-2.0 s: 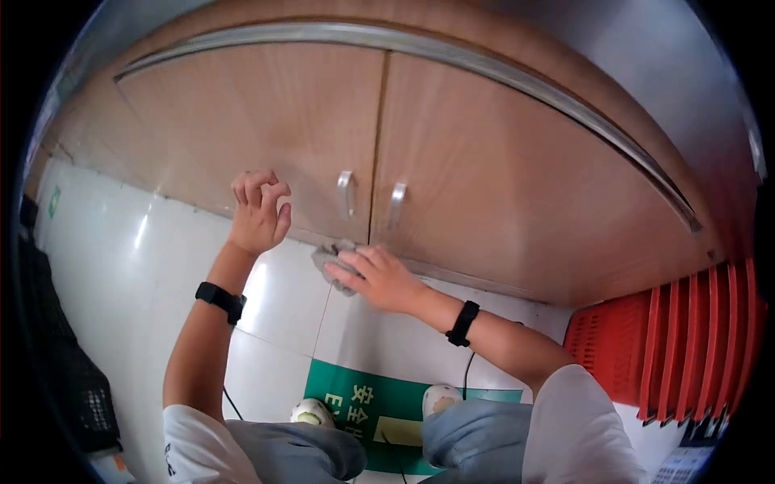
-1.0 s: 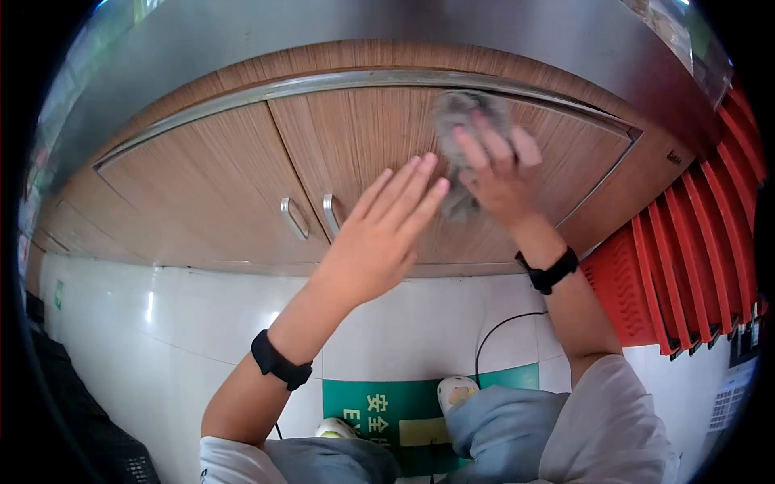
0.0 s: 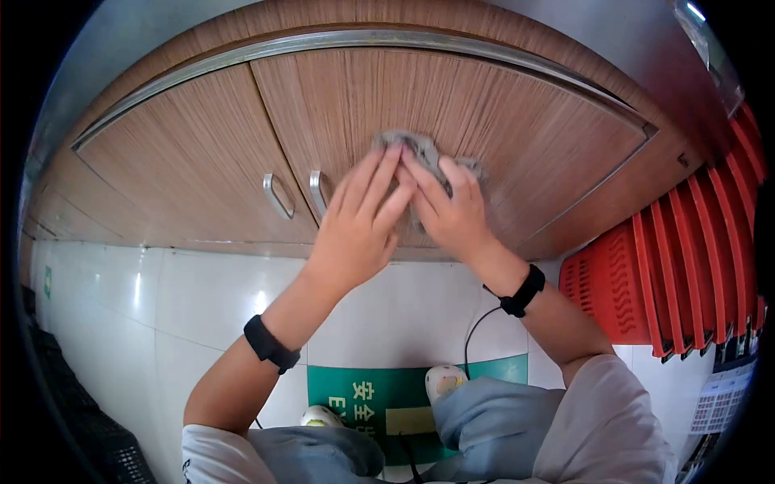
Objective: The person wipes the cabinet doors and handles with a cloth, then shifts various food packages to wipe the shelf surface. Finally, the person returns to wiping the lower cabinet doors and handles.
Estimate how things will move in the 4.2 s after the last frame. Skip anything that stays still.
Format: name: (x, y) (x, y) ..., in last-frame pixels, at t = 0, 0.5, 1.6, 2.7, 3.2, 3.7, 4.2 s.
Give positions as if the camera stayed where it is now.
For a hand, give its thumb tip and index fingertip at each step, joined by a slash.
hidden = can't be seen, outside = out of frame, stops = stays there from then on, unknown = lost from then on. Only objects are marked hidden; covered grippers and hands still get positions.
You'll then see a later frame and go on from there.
gray cleaning cloth: (418, 162) (397, 170) (523, 167) (496, 198) (484, 216) (523, 200) (508, 208)
left hand: (387, 216)/(416, 170) (373, 224)/(392, 181) (456, 243)/(510, 209) (458, 248)/(497, 212) (447, 259)/(490, 229) (470, 271)/(511, 233) (462, 285)/(491, 257)
right hand: (412, 189)/(405, 164) (394, 203)/(386, 181) (504, 188)/(505, 167) (489, 217)/(489, 205) (475, 239)/(474, 223) (499, 209)/(525, 186) (485, 223)/(509, 193)

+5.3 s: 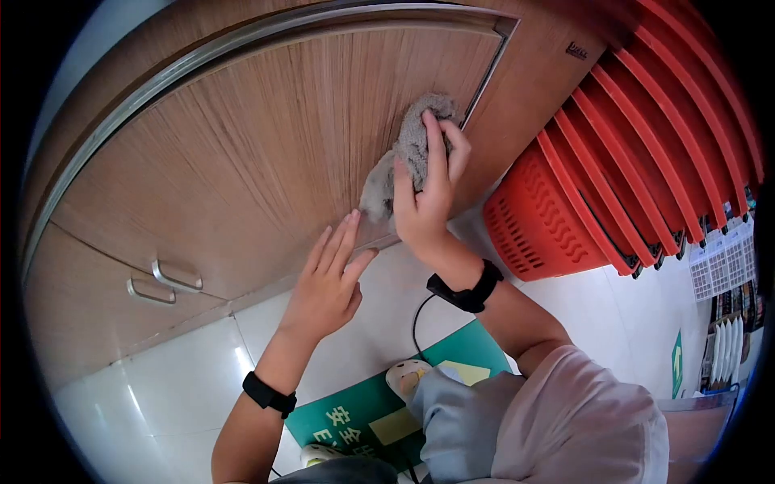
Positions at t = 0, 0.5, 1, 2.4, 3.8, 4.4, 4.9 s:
gray cleaning cloth: (412, 151) (382, 171) (394, 172) (488, 131) (489, 142) (491, 118) (492, 116)
left hand: (352, 283)/(371, 249) (361, 286)/(380, 246) (356, 285)/(380, 239) (423, 222)/(454, 176) (454, 233)/(470, 196) (446, 218)/(452, 169) (448, 208)/(448, 162)
right hand: (396, 165)/(419, 116) (365, 194)/(385, 145) (374, 181)/(414, 135) (470, 126)/(513, 98) (480, 138)/(505, 109) (485, 111)/(514, 76) (489, 111)/(511, 75)

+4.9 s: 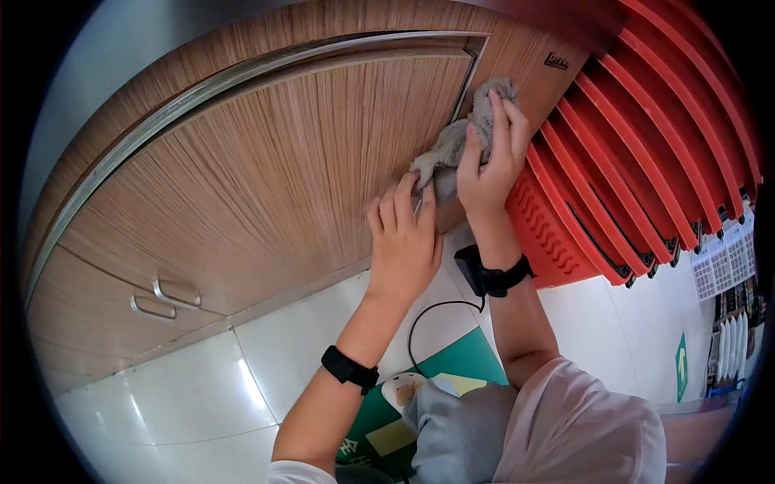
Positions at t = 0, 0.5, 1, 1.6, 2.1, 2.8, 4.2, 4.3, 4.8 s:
gray cleaning cloth: (470, 137) (406, 180) (333, 263) (317, 238) (326, 275) (313, 288) (365, 258) (342, 249) (332, 262)
left hand: (430, 227)/(428, 183) (385, 266)/(383, 226) (321, 314)/(327, 288) (311, 282)/(319, 251) (325, 328)/(308, 292) (324, 318)/(299, 288) (364, 305)/(359, 265) (350, 297)/(342, 260) (332, 309)/(320, 270)
right hand: (468, 131)/(487, 94) (392, 198)/(398, 162) (334, 276)/(313, 273) (310, 261)/(297, 250) (328, 295)/(309, 288) (316, 312)/(300, 299) (375, 278)/(361, 266) (350, 268)/(336, 256) (337, 282)/(324, 272)

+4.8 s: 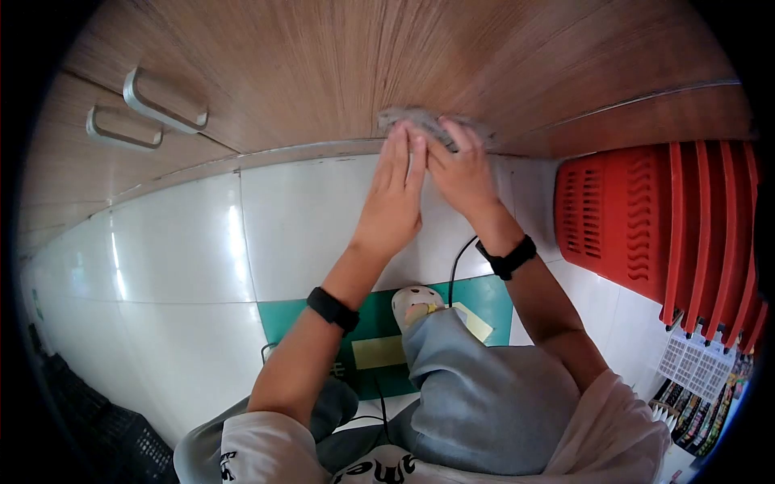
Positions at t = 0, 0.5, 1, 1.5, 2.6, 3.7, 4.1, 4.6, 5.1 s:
gray cleaning cloth: (431, 127) (401, 141) (505, 150) (382, 166) (299, 168) (145, 114) (217, 146) (139, 95) (180, 124)
left hand: (401, 189)/(417, 130) (392, 198)/(384, 146) (481, 197)/(501, 158) (366, 202)/(357, 168) (286, 176)/(280, 161) (195, 205)/(130, 137) (234, 224)/(208, 165) (161, 177)/(125, 129) (216, 209)/(174, 154)
right hand: (423, 156)/(411, 136) (401, 165)/(385, 146) (488, 174)/(504, 150) (371, 162)/(401, 150) (303, 184)/(308, 155) (165, 136)/(118, 117) (243, 160)/(209, 149) (186, 125)/(112, 98) (208, 148)/(160, 135)

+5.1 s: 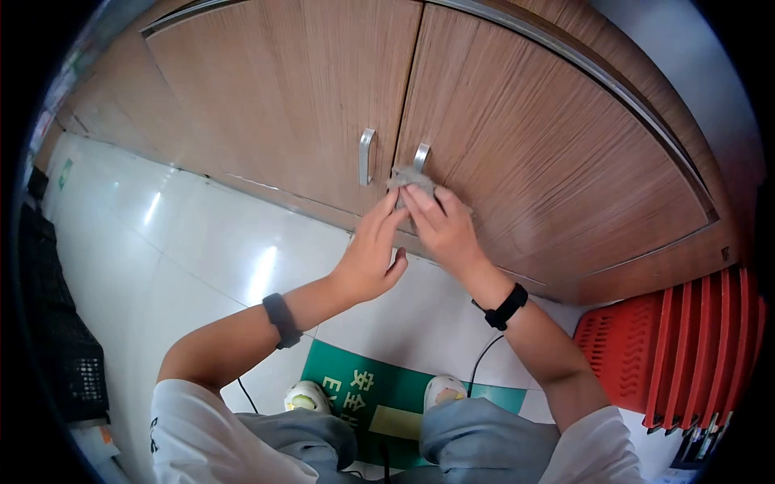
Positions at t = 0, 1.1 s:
gray cleaning cloth: (414, 189) (360, 195)
left hand: (398, 248)/(408, 203) (362, 239)/(364, 202)
right hand: (418, 212)/(404, 186) (376, 210)/(353, 185)

